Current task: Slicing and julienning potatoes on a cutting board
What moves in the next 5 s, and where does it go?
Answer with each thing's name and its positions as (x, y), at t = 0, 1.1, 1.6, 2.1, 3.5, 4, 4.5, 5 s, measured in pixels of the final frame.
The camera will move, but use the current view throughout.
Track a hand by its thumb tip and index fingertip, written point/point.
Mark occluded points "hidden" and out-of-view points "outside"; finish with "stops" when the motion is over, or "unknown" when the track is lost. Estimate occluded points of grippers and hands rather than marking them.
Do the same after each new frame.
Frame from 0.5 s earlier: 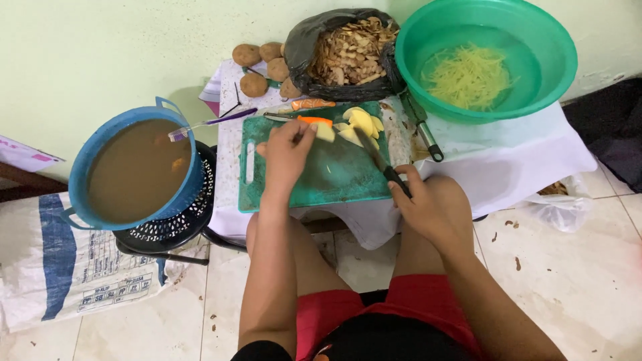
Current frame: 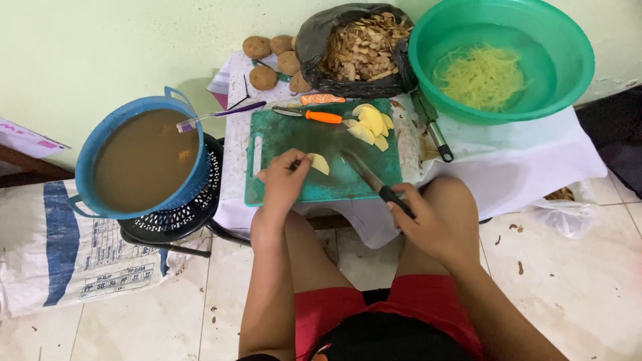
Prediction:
black-handled kitchen knife: (376, 183) (367, 198) (383, 186) (377, 195) (374, 192) (378, 187) (373, 190) (388, 186)
peeled potato wedge: (318, 163) (321, 173) (328, 164) (336, 176) stops
left hand: (308, 157)/(307, 167) (321, 190)/(316, 188) (336, 177)/(325, 153) (338, 185)/(335, 158) (346, 181)/(333, 163) stops
right hand: (391, 204)/(389, 192) (386, 218)/(381, 208) (399, 208)/(396, 201) (395, 217)/(390, 205) (394, 210)/(384, 191) (398, 206)/(387, 189) (392, 207)/(382, 191) (407, 203)/(398, 183)

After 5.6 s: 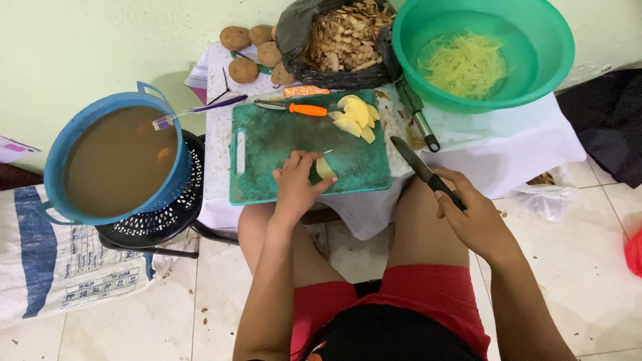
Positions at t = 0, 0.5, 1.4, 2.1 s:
black-handled kitchen knife: (426, 173) (387, 188) (408, 177) (391, 180)
peeled potato wedge: (325, 168) (325, 169) (334, 181) (334, 181)
left hand: (336, 179)/(321, 158) (333, 184)/(321, 157) (341, 145)/(339, 146) (344, 149)/(345, 145)
right hand: (441, 191)/(435, 173) (402, 209)/(396, 186) (426, 200)/(420, 180) (408, 198)/(403, 182)

